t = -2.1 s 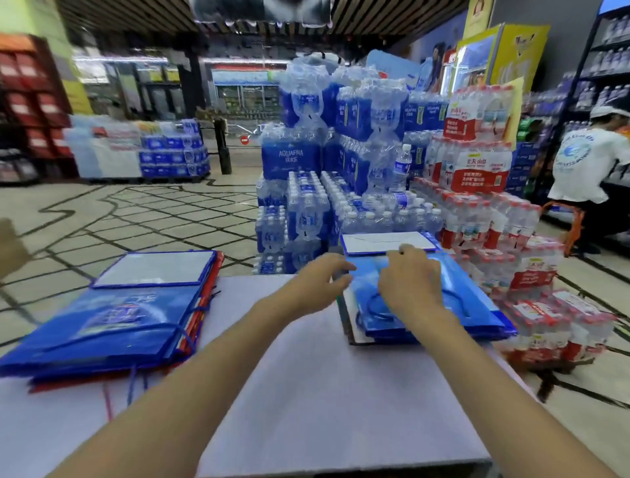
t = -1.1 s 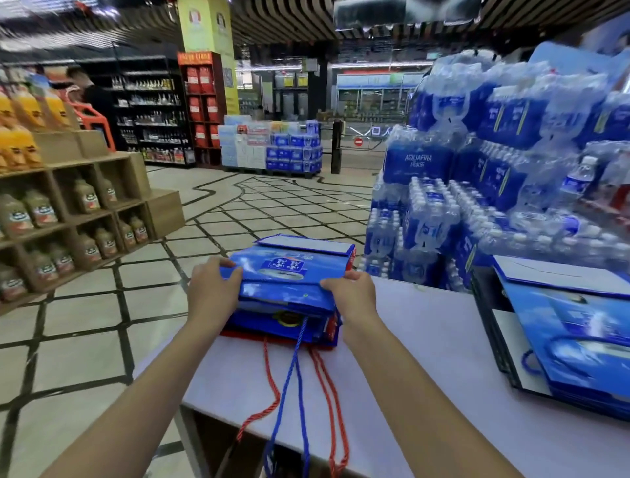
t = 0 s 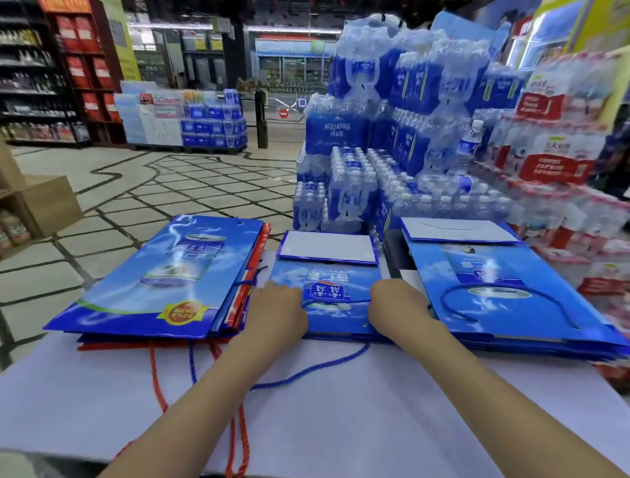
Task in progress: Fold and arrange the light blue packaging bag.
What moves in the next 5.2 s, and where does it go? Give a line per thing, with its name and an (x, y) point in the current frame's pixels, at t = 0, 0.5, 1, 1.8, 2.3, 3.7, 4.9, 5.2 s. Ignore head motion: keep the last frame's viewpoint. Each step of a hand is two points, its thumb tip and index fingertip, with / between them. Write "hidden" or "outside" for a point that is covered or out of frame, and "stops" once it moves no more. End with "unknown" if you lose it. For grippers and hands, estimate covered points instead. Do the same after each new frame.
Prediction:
left hand: (299, 303)/(296, 300) (337, 290)/(325, 295) (297, 284)/(286, 286) (309, 290)/(312, 291) (328, 299)/(333, 289) (349, 309)/(352, 313) (346, 308)/(363, 309) (345, 308)/(365, 306)
right hand: (375, 299)/(377, 296) (360, 276)/(370, 284) (361, 293)/(365, 298) (366, 301)/(359, 304) (357, 300)/(356, 304) (347, 337)/(353, 321) (363, 301)/(373, 309) (364, 304)/(373, 322)

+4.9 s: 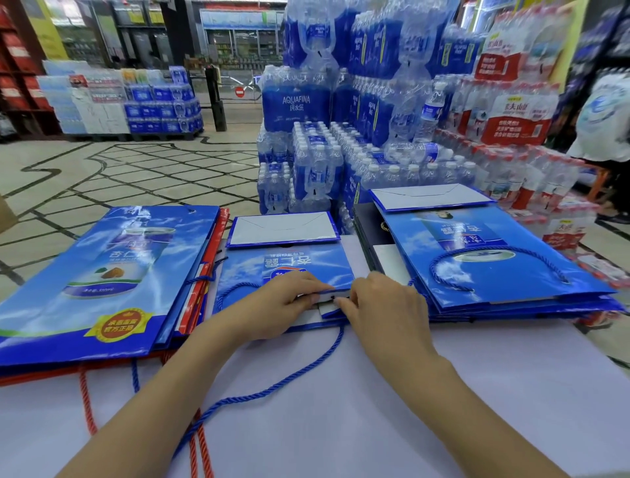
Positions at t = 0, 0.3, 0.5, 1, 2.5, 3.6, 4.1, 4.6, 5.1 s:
light blue paper gift bag with rope handles: (283, 264) (282, 265) (281, 265) (280, 266) (288, 274) (267, 230) (306, 178) (299, 249) (285, 258)
left hand: (318, 294)/(338, 293) (317, 295)/(339, 289) (317, 293)/(339, 291) (318, 288)/(338, 281) (283, 260)/(295, 258) (279, 242)/(284, 238) (264, 185)/(276, 183) (236, 223)/(213, 225) (314, 301)/(303, 301)
right hand: (336, 285)/(348, 292) (338, 288)/(350, 306) (336, 291)/(352, 314) (334, 293)/(338, 308) (343, 308)/(349, 310) (341, 243)/(344, 231) (289, 237)/(284, 251) (317, 274)/(332, 258) (328, 284)/(337, 265)

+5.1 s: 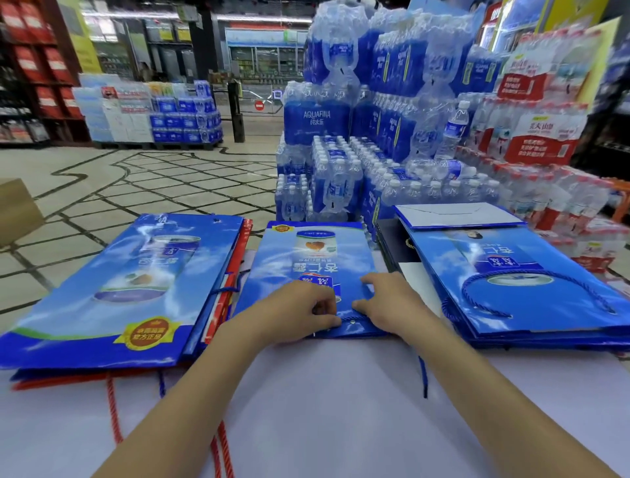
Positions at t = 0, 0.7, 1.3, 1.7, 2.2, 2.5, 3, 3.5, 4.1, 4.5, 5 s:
left hand: (340, 318)/(329, 318) (287, 292)/(278, 284) (326, 304)/(321, 304) (350, 304)/(347, 300) (337, 295)/(340, 293) (342, 293)/(345, 287) (341, 306)/(350, 305) (342, 304)/(352, 302) (344, 306)/(359, 308) (339, 300)/(356, 296) (334, 297)/(349, 295)
right hand: (353, 301)/(362, 281) (362, 301)/(357, 304) (360, 302)/(361, 307) (355, 298)/(355, 307) (356, 334)/(350, 318) (359, 332)/(354, 317) (361, 330)/(360, 321) (360, 332)/(359, 322) (361, 316)/(364, 318) (357, 291)/(365, 291) (347, 300)/(361, 312)

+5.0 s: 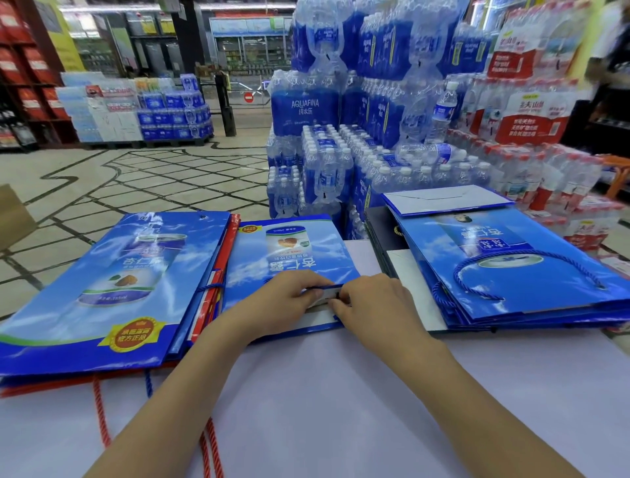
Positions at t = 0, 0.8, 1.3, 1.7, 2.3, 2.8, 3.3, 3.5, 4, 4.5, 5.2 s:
light blue paper gift bag with rope handles: (289, 264) (286, 267) (286, 268) (289, 269) (301, 278) (301, 270) (308, 247) (343, 218) (348, 129) (391, 50) (524, 238)
left hand: (320, 288)/(336, 285) (323, 289)/(337, 287) (324, 292)/(337, 292) (327, 274)/(332, 276) (302, 281)/(311, 277) (300, 273)/(308, 269) (266, 225)/(303, 226) (208, 235)/(281, 222) (244, 167)/(244, 171) (278, 97)/(279, 90) (439, 253)/(437, 259)
right hand: (333, 290)/(348, 301) (337, 281)/(349, 286) (330, 300)/(343, 298) (323, 310)/(338, 299) (348, 284)/(368, 285) (363, 254)/(371, 249) (375, 247)/(357, 233) (416, 213)/(397, 197) (547, 67)/(480, 90) (463, 169)/(466, 158) (584, 259)/(604, 280)

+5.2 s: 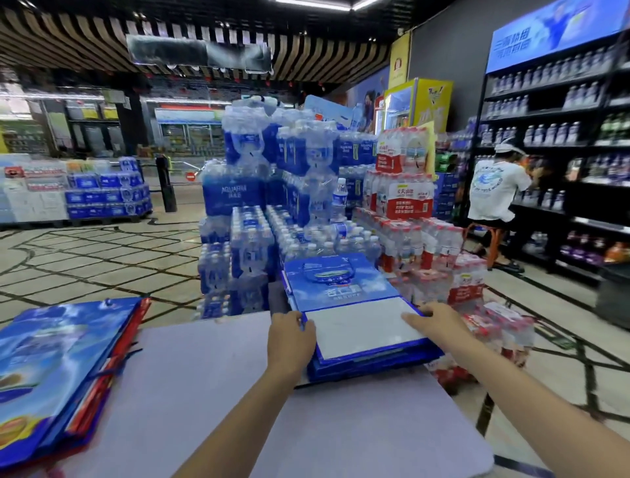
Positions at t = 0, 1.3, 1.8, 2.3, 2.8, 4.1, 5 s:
light blue paper gift bag with rope handles: (49, 365) (1, 380) (4, 376) (86, 321) (205, 276) (190, 339) (185, 358)
left hand: (307, 319)/(307, 324) outside outside outside (151, 343)/(153, 328) (164, 340)/(156, 330) (205, 421)/(199, 423)
right hand: (403, 312)/(416, 327) (25, 389)/(61, 382) (58, 379)/(80, 377) (123, 326)/(122, 320) (205, 302)/(207, 299) (251, 362)/(250, 358) (228, 395)/(259, 414)

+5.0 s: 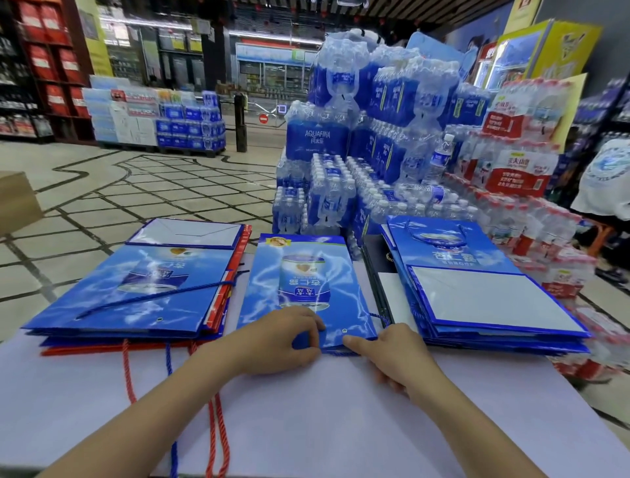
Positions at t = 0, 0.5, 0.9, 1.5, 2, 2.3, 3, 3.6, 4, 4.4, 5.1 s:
left hand: (320, 349)/(316, 350) (300, 292)/(296, 298) (286, 286)/(290, 285) (310, 298)/(304, 300) (286, 283)/(274, 290) (287, 306)/(305, 287) (304, 314)/(295, 313) (303, 319)/(291, 318) (324, 316)/(331, 303) (321, 307)/(323, 307) (330, 322)/(336, 325)
right hand: (343, 332)/(372, 358) (333, 323)/(339, 330) (326, 291)/(329, 298) (319, 312)/(323, 315) (338, 295)/(339, 298) (340, 305)/(339, 305) (346, 307)/(342, 306) (338, 304)/(337, 304) (334, 303)/(332, 305) (328, 304)/(329, 306) (341, 344)/(335, 312)

